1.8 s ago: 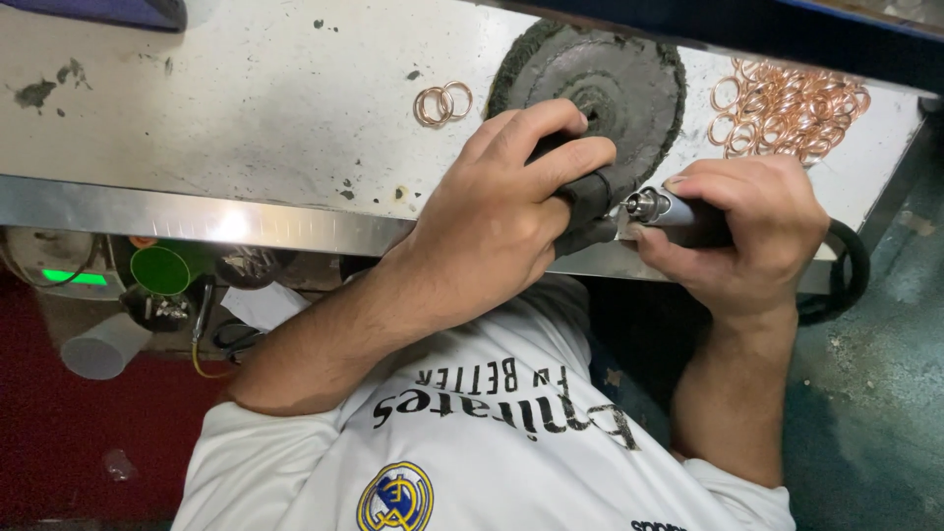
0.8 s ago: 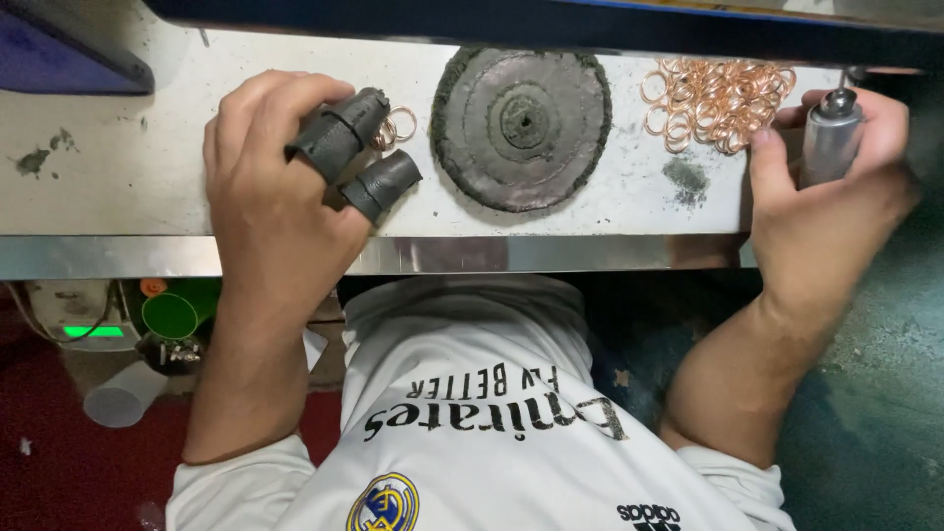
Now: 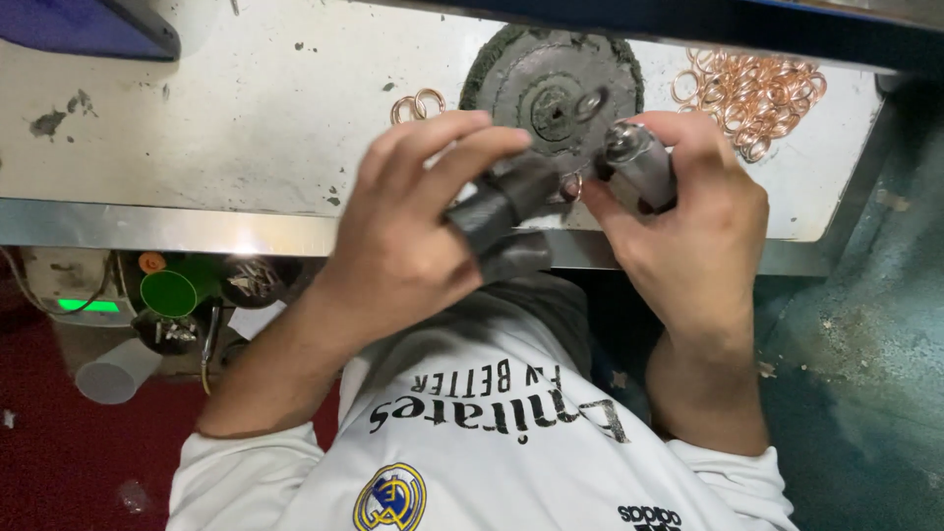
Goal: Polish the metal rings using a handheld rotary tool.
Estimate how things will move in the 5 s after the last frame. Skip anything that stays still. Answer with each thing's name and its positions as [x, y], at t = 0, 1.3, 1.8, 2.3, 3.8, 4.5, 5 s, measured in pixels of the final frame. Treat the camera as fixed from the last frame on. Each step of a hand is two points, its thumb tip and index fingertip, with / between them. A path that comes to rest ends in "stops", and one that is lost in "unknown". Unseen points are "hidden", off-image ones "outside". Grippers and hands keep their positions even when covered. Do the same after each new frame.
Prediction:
silver handheld rotary tool: [645, 167] [713, 91] [687, 203] [645, 209] [647, 205] [652, 205] [681, 207]
left hand: [535, 252]/[513, 144] [516, 219]/[509, 220] [511, 217]/[504, 225] [522, 203]/[513, 224] [525, 201]/[517, 221] [524, 207]/[514, 224] [521, 214]/[512, 224]
right hand: [591, 178]/[642, 131] [674, 81]/[754, 66] [659, 203]/[697, 175] [604, 224]/[645, 179] [604, 222]/[643, 179] [614, 223]/[645, 179] [636, 226]/[684, 175]

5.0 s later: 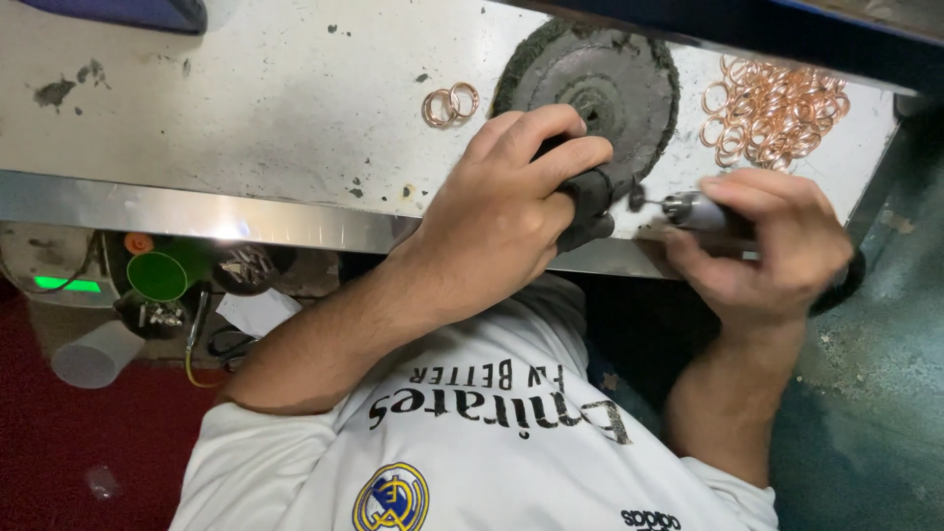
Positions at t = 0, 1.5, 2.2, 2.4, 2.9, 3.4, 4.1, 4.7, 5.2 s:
silver handheld rotary tool: [708, 214] [698, 173] [726, 180] [711, 164] [723, 173] [731, 171] [761, 111] [703, 228] [673, 224]
left hand: [546, 211]/[537, 221] [566, 239]/[576, 198] [545, 231]/[559, 215] [539, 230]/[565, 204] [541, 238]/[549, 221] [540, 246]/[541, 225] [546, 244]/[543, 230] [545, 221]/[542, 235] [553, 221]/[543, 236]
right hand: [661, 230]/[713, 181] [624, 192]/[696, 119] [625, 203]/[741, 125] [615, 204]/[724, 112] [630, 203]/[733, 117] [607, 204]/[767, 118] [725, 94]/[808, 104] [660, 233]/[715, 203] [632, 236]/[677, 198]

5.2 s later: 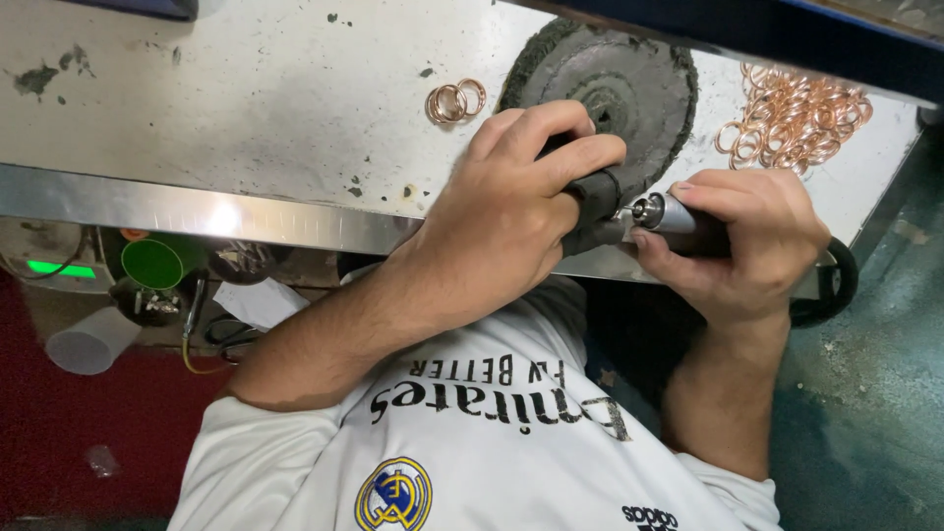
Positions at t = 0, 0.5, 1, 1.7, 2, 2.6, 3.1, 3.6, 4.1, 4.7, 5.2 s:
silver handheld rotary tool: [680, 217] [686, 214] [687, 213] [685, 217] [685, 213] [687, 211] [847, 176] [816, 153] [710, 185] [723, 153] [724, 158]
copper ring: hidden [619, 215] [618, 214] [618, 214] [620, 213] [625, 211] [559, 165] [486, 114] [404, 58] stops
copper ring: hidden hidden hidden hidden hidden hidden hidden [738, 147] [648, 182] [614, 189] hidden
left hand: [556, 211]/[545, 226] [553, 211]/[543, 227] [554, 212]/[543, 225] [552, 212]/[543, 226] [558, 215]/[547, 224] [555, 211]/[547, 226] [559, 210]/[562, 225] [458, 123]/[411, 82] [444, 145]/[376, 60] [476, 193]/[462, 153] [557, 211]/[559, 213]
right hand: [637, 228]/[685, 190] [643, 229]/[688, 188] [643, 230]/[688, 191] [641, 230]/[685, 190] [640, 226]/[688, 187] [642, 223]/[690, 183] [787, 139]/[880, 128] [727, 136]/[849, 105] [655, 165]/[703, 144] [627, 173]/[737, 111] [645, 187]/[743, 111]

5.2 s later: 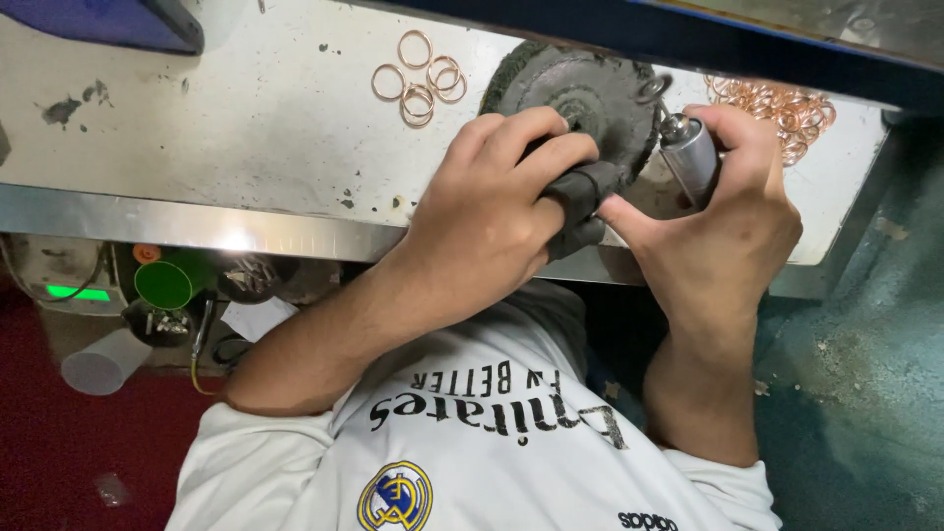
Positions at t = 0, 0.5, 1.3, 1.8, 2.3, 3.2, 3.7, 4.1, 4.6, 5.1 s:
silver handheld rotary tool: [690, 159] [736, 160] [738, 146] [676, 224] [661, 216] [665, 214] [662, 215] [662, 214] [664, 218] [793, 195]
right hand: [621, 190]/[702, 115] [665, 167]/[777, 112] [688, 132]/[771, 107] [631, 223]/[681, 192] [616, 223]/[663, 191] [627, 227]/[667, 189] [621, 222]/[663, 189] [620, 224]/[662, 188] [624, 228]/[663, 192] [745, 162]/[805, 154]

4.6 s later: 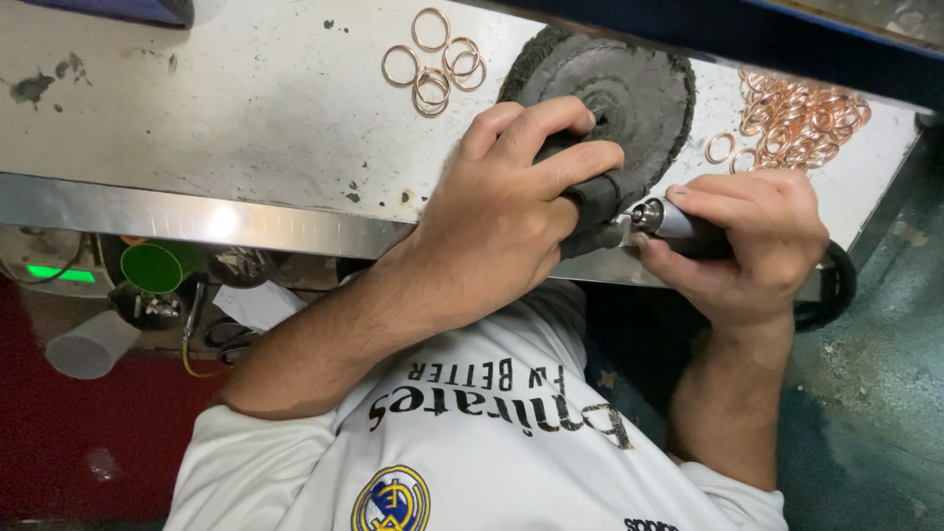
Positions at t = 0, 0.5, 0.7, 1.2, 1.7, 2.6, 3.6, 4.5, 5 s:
silver handheld rotary tool: [679, 223] [816, 204] [817, 180] [777, 160] [759, 162] [719, 164] [779, 129] [707, 233] [675, 220]
copper ring: hidden hidden hidden [718, 157] [684, 175] [621, 209] hidden hidden hidden
left hand: [560, 205]/[553, 227] [547, 206]/[549, 233] [564, 225]/[567, 215] [482, 122]/[426, 54] [468, 184]/[441, 193] [554, 228]/[569, 214] [587, 218]/[557, 220] [540, 214]/[536, 231] [546, 212]/[543, 228]
right hand: [636, 232]/[678, 195] [766, 167]/[832, 163] [758, 153]/[840, 126] [727, 152]/[771, 112] [721, 155]/[770, 119] [633, 192]/[728, 131] [741, 102]/[812, 124] [664, 235]/[720, 206] [631, 235]/[681, 193]

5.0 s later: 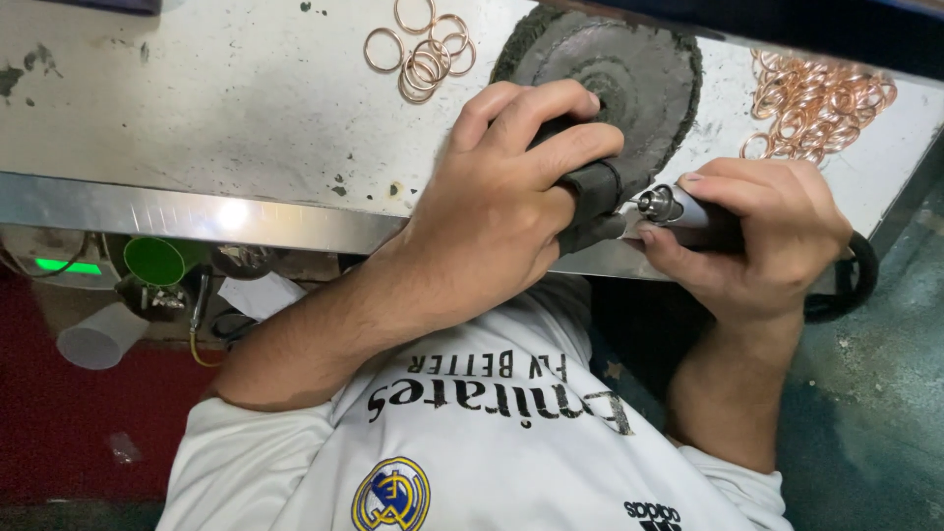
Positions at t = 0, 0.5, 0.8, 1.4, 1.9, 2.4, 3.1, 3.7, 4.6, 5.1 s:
silver handheld rotary tool: [689, 211] [691, 210] [694, 208] [694, 212] [699, 209] [705, 207] outside [705, 211] [741, 172] [787, 128]
left hand: [551, 204]/[548, 220] [553, 199]/[543, 220] [552, 206]/[544, 221] [559, 194]/[551, 215] [559, 201]/[552, 221] [557, 211]/[554, 218] [487, 98]/[452, 41] [517, 230]/[485, 120] [652, 233]/[634, 191] [662, 235]/[633, 193]
right hand: [642, 227]/[695, 181] [645, 227]/[693, 182] [646, 223]/[697, 178] [646, 226]/[695, 184] [648, 223]/[701, 180] [656, 226]/[705, 179] [907, 152]/outside [662, 202]/[696, 163] [650, 202]/[751, 128] [746, 107]/[812, 97]

